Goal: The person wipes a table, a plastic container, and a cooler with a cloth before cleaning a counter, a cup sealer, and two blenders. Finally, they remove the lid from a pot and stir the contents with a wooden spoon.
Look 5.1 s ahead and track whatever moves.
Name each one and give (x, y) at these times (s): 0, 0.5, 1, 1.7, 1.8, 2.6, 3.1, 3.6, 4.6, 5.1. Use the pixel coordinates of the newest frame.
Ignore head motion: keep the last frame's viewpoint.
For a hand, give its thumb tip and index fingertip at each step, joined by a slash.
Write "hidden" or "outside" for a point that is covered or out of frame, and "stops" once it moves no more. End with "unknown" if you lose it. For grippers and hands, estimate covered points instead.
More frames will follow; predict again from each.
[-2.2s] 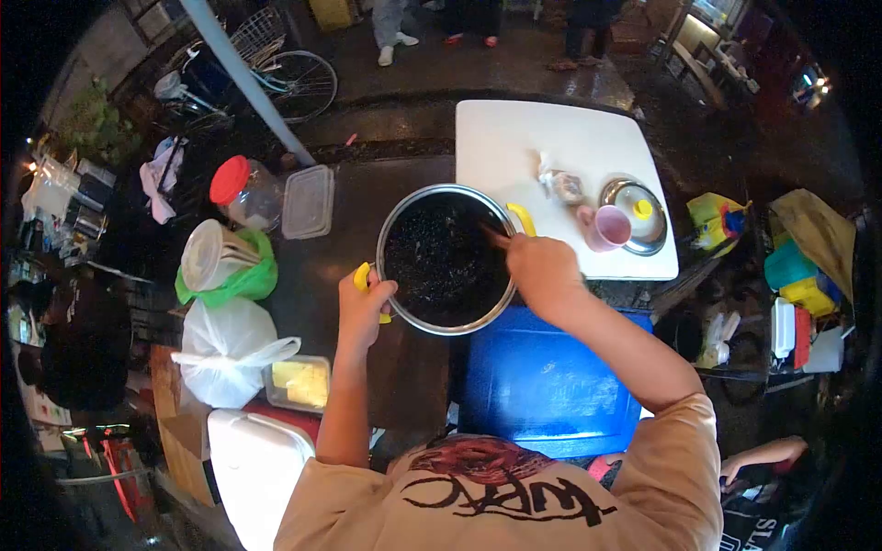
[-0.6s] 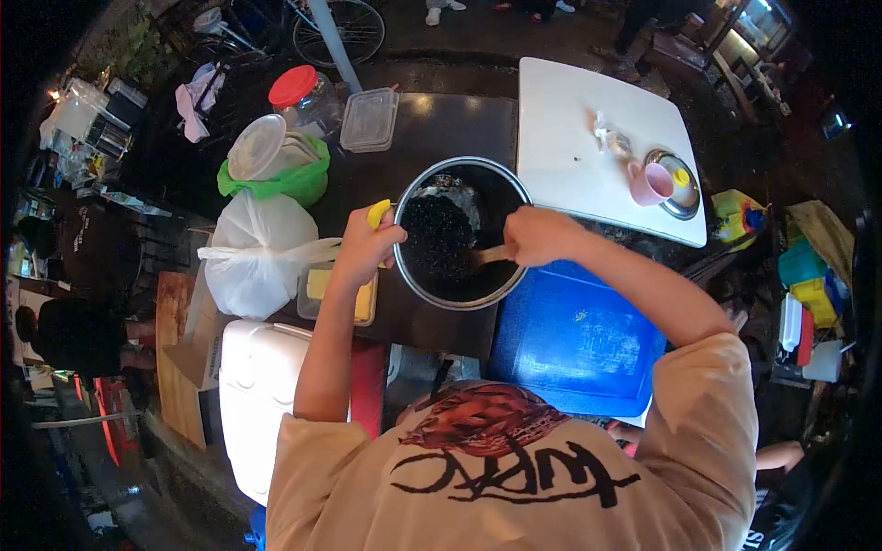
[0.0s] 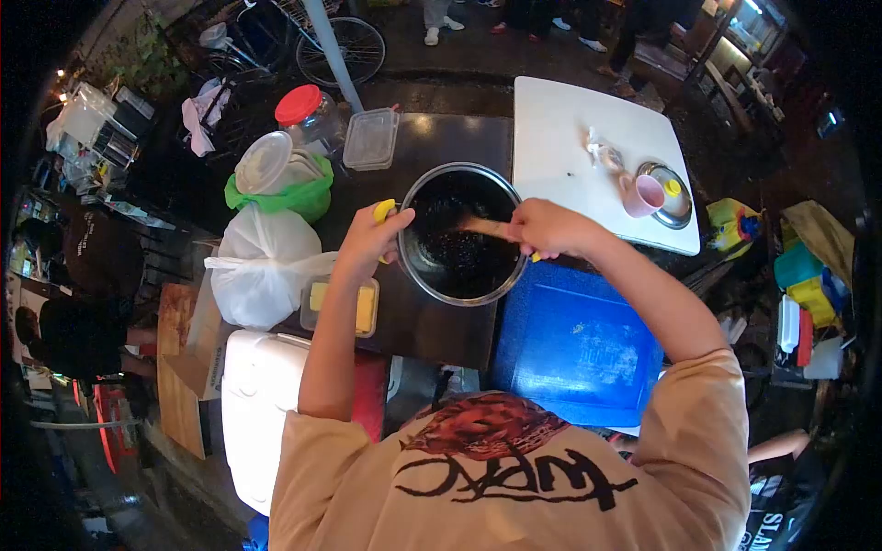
steel pot with yellow handles: (463, 234) (465, 237) (472, 249) (471, 243) (470, 240) (468, 245) (456, 240) (425, 260) (508, 464) (491, 501)
wooden spoon: (485, 227) (443, 254) (505, 216) (490, 249) (502, 234) (502, 260) (501, 224) (456, 206) (503, 388) (470, 448)
left hand: (412, 212)/(396, 221) (410, 227)/(390, 228) (417, 236)/(402, 237) (422, 230)/(405, 235) (417, 232)/(403, 235) (415, 238)/(398, 237) (399, 240)/(384, 240) (368, 277)/(368, 302) (498, 499)/(488, 486) (505, 520)/(503, 515)
right hand: (503, 231)/(517, 246) (475, 264)/(474, 260) (533, 228)/(532, 231) (509, 257)/(528, 267) (530, 241)/(543, 242) (533, 266)/(533, 267) (528, 223)/(532, 223) (481, 171)/(502, 156) (544, 425)/(524, 397) (472, 483)/(459, 465)

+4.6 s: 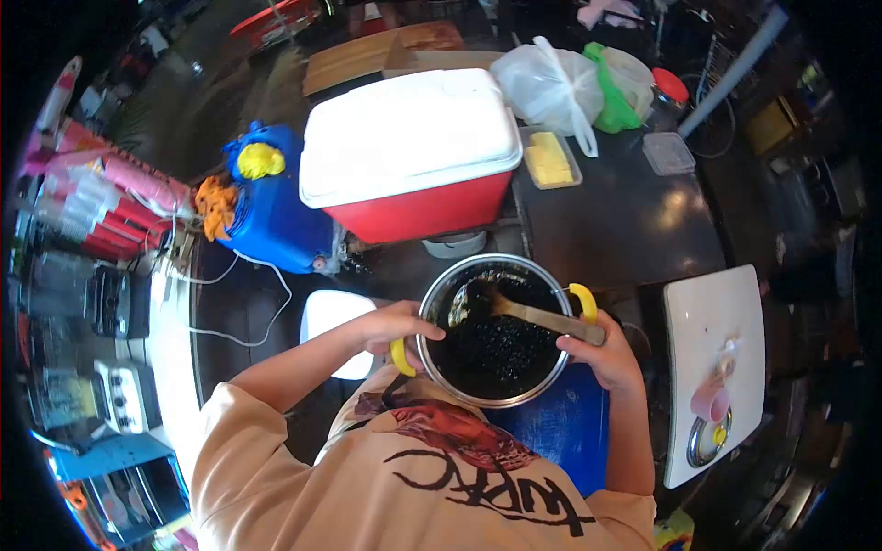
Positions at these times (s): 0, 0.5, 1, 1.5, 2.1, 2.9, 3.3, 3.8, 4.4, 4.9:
steel pot with yellow handles: (493, 331) (420, 340) (360, 318) (365, 284) (347, 289) (341, 290) (342, 290) (341, 289) (346, 289) (351, 290)
wooden spoon: (540, 317) (466, 309) (358, 291) stops
blue water jug with tap: (276, 227) (276, 227) (276, 227) (276, 227) (276, 227) (276, 227) (276, 227) (276, 227) (268, 238) (259, 245)
left hand: (442, 337)/(444, 328) (385, 370)/(388, 367) (341, 344)/(347, 346) (341, 301)/(343, 303) (321, 300)/(325, 300) (318, 297)/(321, 297) (318, 298)/(323, 297) (318, 299)/(323, 299) stops
right hand: (560, 342)/(571, 317) (462, 298)/(466, 287) (365, 259)/(382, 276) (323, 267)/(324, 271) (316, 266)/(326, 262) (324, 265)/(308, 265) (323, 264)/(309, 265) (214, 239)/(205, 207) (243, 258)/(224, 231) (247, 266)/(224, 241)

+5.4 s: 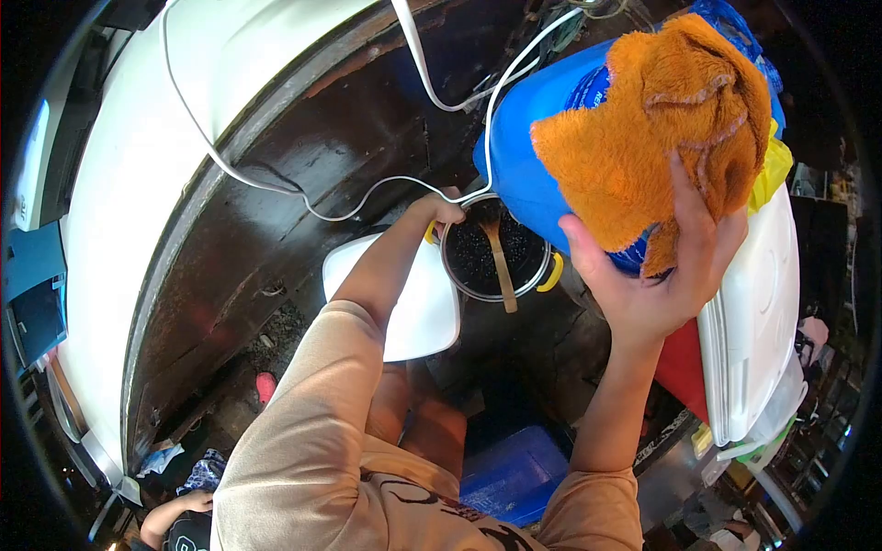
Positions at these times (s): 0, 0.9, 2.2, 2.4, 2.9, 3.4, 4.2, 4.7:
steel pot with yellow handles: (496, 248) (494, 247) (499, 253) (509, 265) (544, 439) (576, 530) (656, 543) (666, 531)
wooden spoon: (500, 264) (500, 264) (500, 264) (500, 264) (500, 264) (500, 264) (500, 264) (669, 546)
blue water jug with tap: (572, 154) (626, 147) stops
left hand: (456, 217)/(457, 219) (455, 219)/(456, 219) (462, 231)/(459, 231) (468, 252)/(466, 252) (500, 418)/(495, 413) (547, 512)/(546, 504) (679, 530)/(673, 521) (699, 508)/(692, 503)
right hand: (573, 217)/(676, 154) (531, 235)/(542, 235) (548, 202)/(534, 201) (548, 271)/(533, 266) (592, 469)/(588, 448) outside/(606, 533) outside outside

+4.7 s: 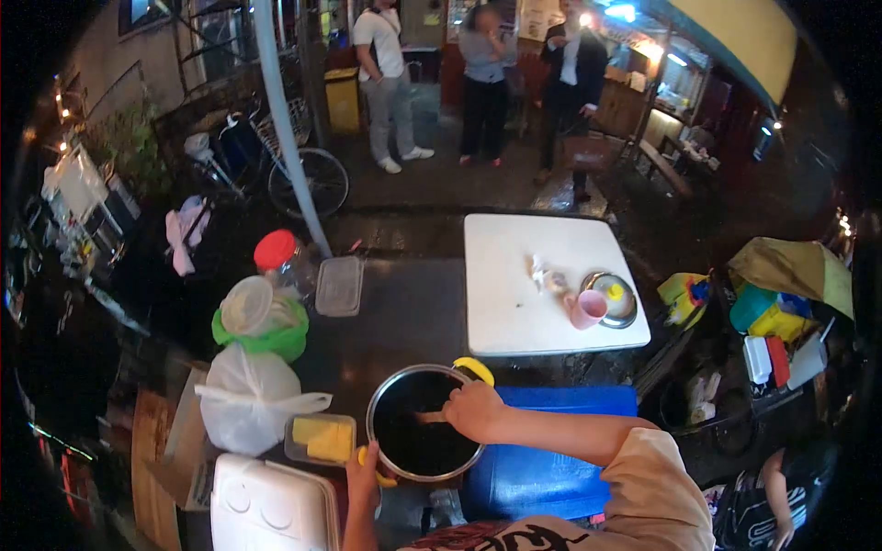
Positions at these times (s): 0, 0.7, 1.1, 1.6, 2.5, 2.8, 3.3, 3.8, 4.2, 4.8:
steel pot with yellow handles: (426, 423) (426, 421) (424, 423) (426, 422) (425, 423) (425, 420) (437, 417) (413, 407) (412, 407) (406, 404)
wooden spoon: (433, 417) (431, 427) (444, 414) (446, 454) (445, 413) (446, 382) (452, 390) (426, 440) (437, 374) (427, 431)
left hand: (375, 443)/(381, 454) (386, 444)/(382, 451) (391, 450)/(380, 458) (392, 451)/(382, 454) (391, 453)/(382, 463) (393, 450)/(383, 459) (408, 446)/(398, 457) (381, 434)/(373, 443) (376, 430)/(366, 438) (367, 423)/(357, 429)
right hand: (459, 412)/(451, 410) (446, 429)/(460, 414) (471, 406)/(473, 405) (480, 452)/(481, 450) (474, 412)/(473, 407) (479, 375)/(482, 373) (483, 387)/(478, 379) (464, 442)/(456, 432) (474, 373)/(460, 362) (452, 429)/(441, 425)

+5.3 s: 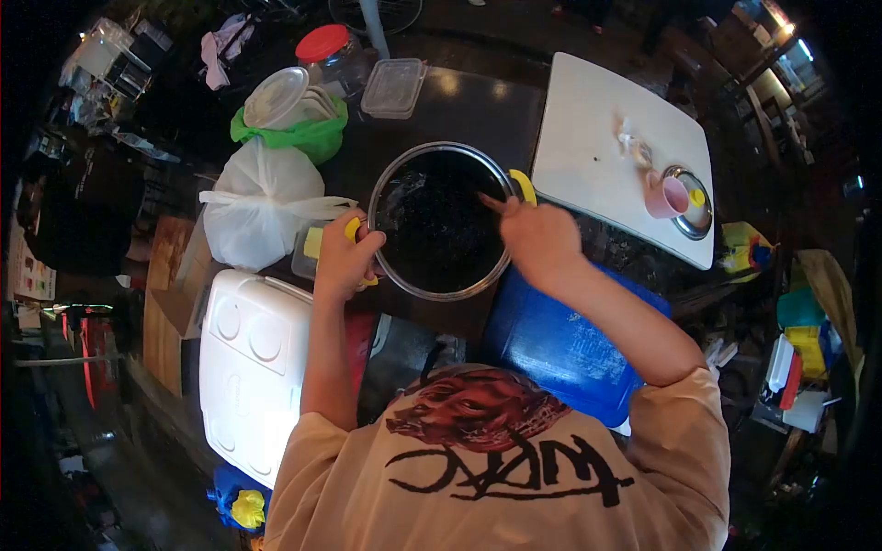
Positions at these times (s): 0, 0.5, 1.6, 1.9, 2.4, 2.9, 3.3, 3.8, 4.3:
wooden spoon: (492, 204) (435, 235) (438, 254) (445, 260) (466, 238) (473, 211) (485, 194) (460, 268) (503, 186)
left hand: (384, 234)/(369, 238) (381, 222)/(364, 224) (383, 217)/(377, 207) (388, 219)/(372, 219) (383, 231)/(367, 232) (391, 228)/(374, 228) stops
right hand: (518, 227)/(518, 220) (471, 254)/(462, 236) (480, 290)/(467, 262) (496, 290)/(469, 256) (512, 256)/(494, 230) (530, 241)/(518, 215) (528, 212)/(514, 190) (508, 284)/(495, 262) (557, 204)/(543, 186)

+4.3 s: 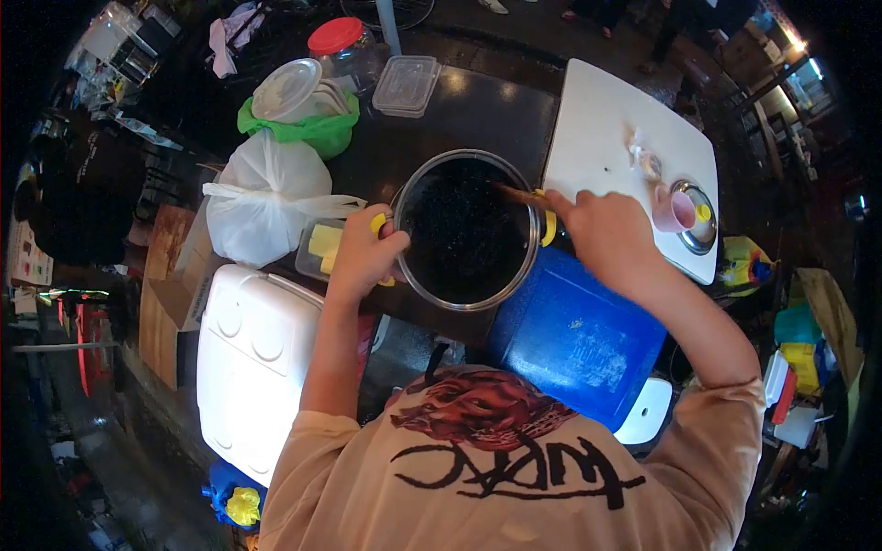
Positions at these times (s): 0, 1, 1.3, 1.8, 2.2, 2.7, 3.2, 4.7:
wooden spoon: (522, 197) (480, 262) (523, 195) (513, 220) (469, 245) (482, 195) (499, 192) (492, 203)
left hand: (405, 237)/(391, 236) (403, 235)/(388, 237) (409, 236)/(394, 235) (406, 230)/(396, 227) (402, 228)/(391, 226) (405, 223)/(391, 221) (407, 224)/(398, 221) (400, 221)/(390, 215)
right hand: (575, 220)/(562, 200) (527, 277)/(510, 258) (574, 214)/(562, 195) (527, 219)/(534, 214) (494, 247)/(479, 245) (497, 222)/(499, 211) (530, 225)/(520, 197) (518, 235)/(510, 203)

